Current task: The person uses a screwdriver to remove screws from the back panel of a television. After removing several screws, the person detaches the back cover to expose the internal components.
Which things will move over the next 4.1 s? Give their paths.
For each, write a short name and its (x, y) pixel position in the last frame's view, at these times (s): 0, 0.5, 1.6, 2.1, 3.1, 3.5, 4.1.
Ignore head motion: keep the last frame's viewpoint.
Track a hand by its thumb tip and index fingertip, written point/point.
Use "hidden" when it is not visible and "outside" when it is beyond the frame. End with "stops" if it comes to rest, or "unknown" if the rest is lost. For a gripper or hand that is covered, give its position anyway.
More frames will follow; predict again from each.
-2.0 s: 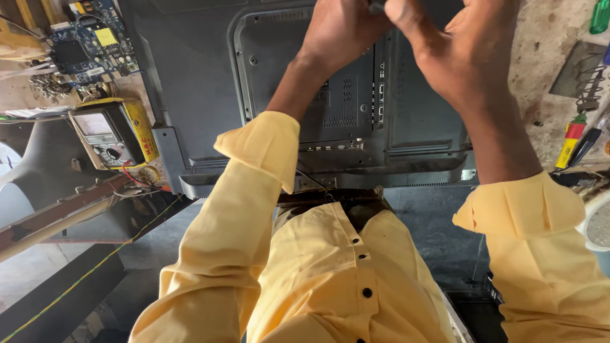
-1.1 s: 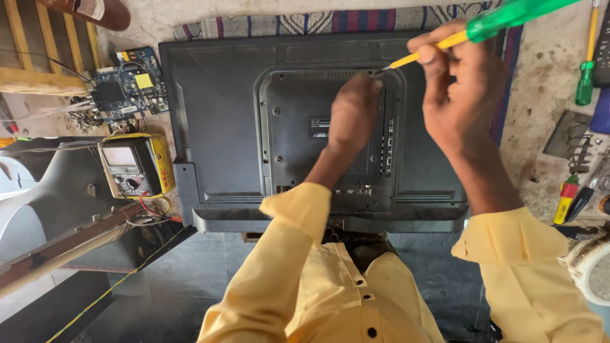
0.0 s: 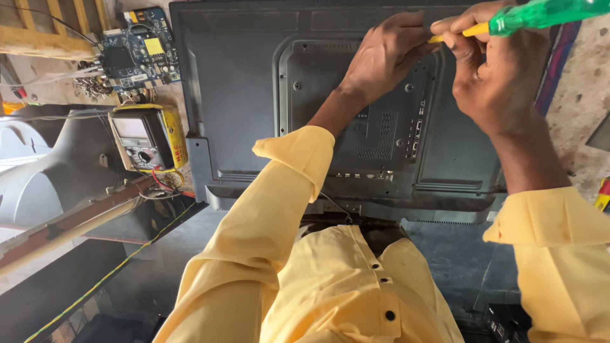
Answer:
green-handled screwdriver with yellow shaft: (500, 24) (489, 14) outside outside outside outside outside
left hand: (436, 48)/(428, 35) (441, 38)/(435, 30) outside (454, 15)/(435, 1) (391, 49)/(394, 12) (363, 30)/(359, 28) (322, 34)/(328, 24)
right hand: (449, 26)/(461, 27) (498, 48)/(517, 34) (459, 20)/outside (440, 13)/outside (483, 10)/outside (448, 0)/outside (323, 17)/(334, 9)

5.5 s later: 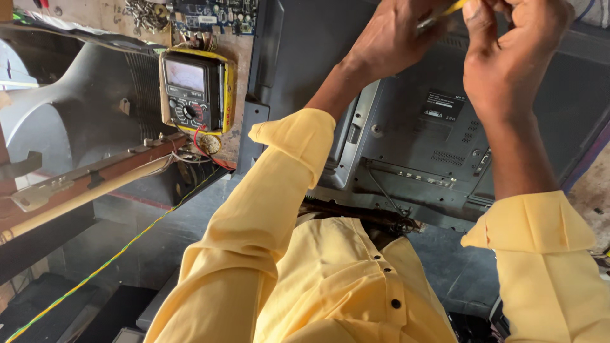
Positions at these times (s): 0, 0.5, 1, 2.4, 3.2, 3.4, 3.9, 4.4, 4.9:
green-handled screwdriver with yellow shaft: (456, 7) (446, 11) (439, 14) (464, 19) (426, 15) (411, 22) (440, 7) (436, 14) (475, 17)
right hand: (454, 9)/(478, 8) (445, 22)/(469, 17) (474, 18)/(488, 13) (406, 38)/(412, 35) (381, 37)/(383, 22) (380, 44)/(383, 35) (399, 39)/(410, 18) (384, 37)/(398, 24) (432, 46)/(427, 37)

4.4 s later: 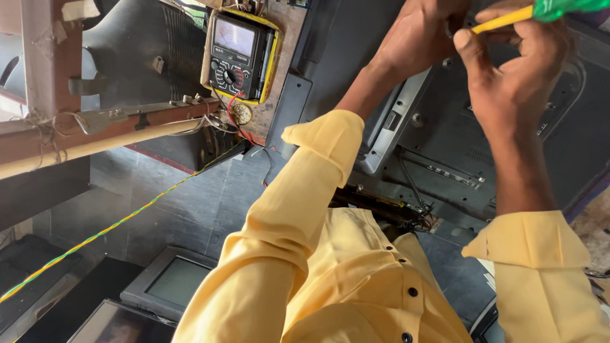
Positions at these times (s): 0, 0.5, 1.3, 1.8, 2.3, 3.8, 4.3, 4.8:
green-handled screwdriver with yellow shaft: (534, 11) (582, 18) (540, 22) (543, 17) (537, 11) (491, 120) (471, 119) (470, 105)
left hand: (471, 39)/(460, 18) (410, 60)/(415, 34) (405, 67)/(447, 34) (459, 46)/(451, 25) (434, 48)/(434, 17) (371, 86)/(384, 82) (421, 112)/(428, 102) (429, 96)/(420, 79)
right hand: (468, 30)/(489, 18) (522, 44)/(525, 32) (504, 38)/(505, 28) (475, 35)/(489, 28) (487, 34)/(492, 22) (442, 110)/(446, 109) (424, 111)/(439, 110) (414, 107)/(430, 99)

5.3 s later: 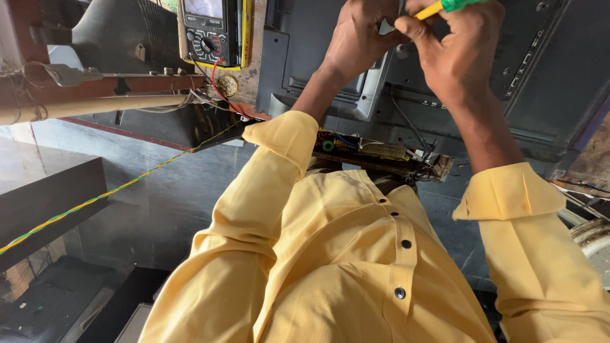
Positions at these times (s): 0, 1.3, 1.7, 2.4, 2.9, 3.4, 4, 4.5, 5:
green-handled screwdriver with yellow shaft: (440, 7) (440, 15) (478, 53) (406, 125) (405, 107) (398, 107) (388, 87) (386, 100) (401, 83)
left hand: (409, 33)/(395, 19) (368, 53)/(368, 22) (365, 74)/(360, 70) (363, 115)/(376, 101) (371, 107)/(368, 98) (374, 110)/(372, 88) (372, 98)/(371, 84) (369, 99)/(362, 86) (379, 96)/(364, 85)
right hand: (395, 18)/(411, 7) (409, 21)/(410, 19) (408, 59)/(424, 54) (370, 115)/(378, 108) (370, 114)/(372, 101) (378, 112)/(367, 91) (368, 106)/(370, 92) (360, 104)/(365, 92) (373, 97)/(381, 80)

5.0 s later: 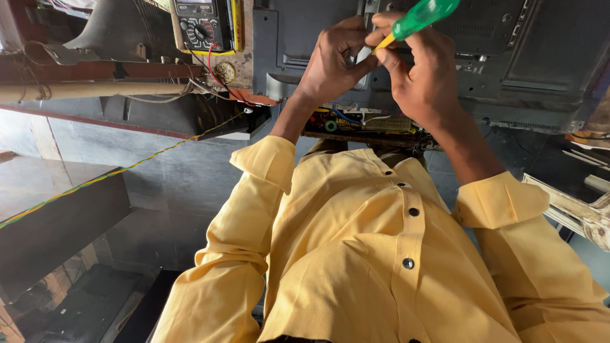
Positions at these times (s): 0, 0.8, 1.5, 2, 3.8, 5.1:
green-handled screwdriver with yellow shaft: (399, 31) (466, 18) (496, 10) (483, 15) (461, 8) (551, 41)
left hand: (380, 58)/(363, 49) (363, 57)/(361, 54) (417, 31)/(421, 26) (424, 37)/(434, 23) (395, 49)/(407, 17) (391, 39)/(389, 27)
right hand: (372, 52)/(378, 31) (415, 33)/(426, 21) (461, 22)/(467, 15) (450, 21)/(460, 17) (444, 13)/(454, 9) (575, 56)/(581, 49)

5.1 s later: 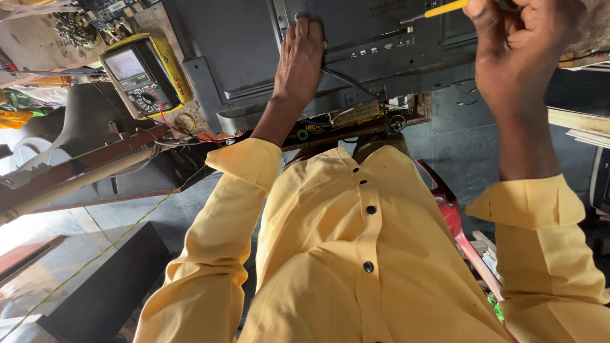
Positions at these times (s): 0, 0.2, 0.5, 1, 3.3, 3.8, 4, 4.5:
green-handled screwdriver with yellow shaft: (450, 8) (446, 8) (511, 42) (497, 16) outside outside outside outside
left hand: (323, 43)/(316, 32) (323, 46)/(315, 33) (321, 43)/(315, 31) (319, 37)/(309, 27) (378, 25)/(374, 19) (361, 46)/(363, 14) (361, 43)/(361, 14) (368, 28)/(359, 19)
right hand: (479, 14)/(482, 5) (469, 11)/(476, 6) (458, 36)/(468, 27) (449, 27)/(454, 19) outside outside outside outside

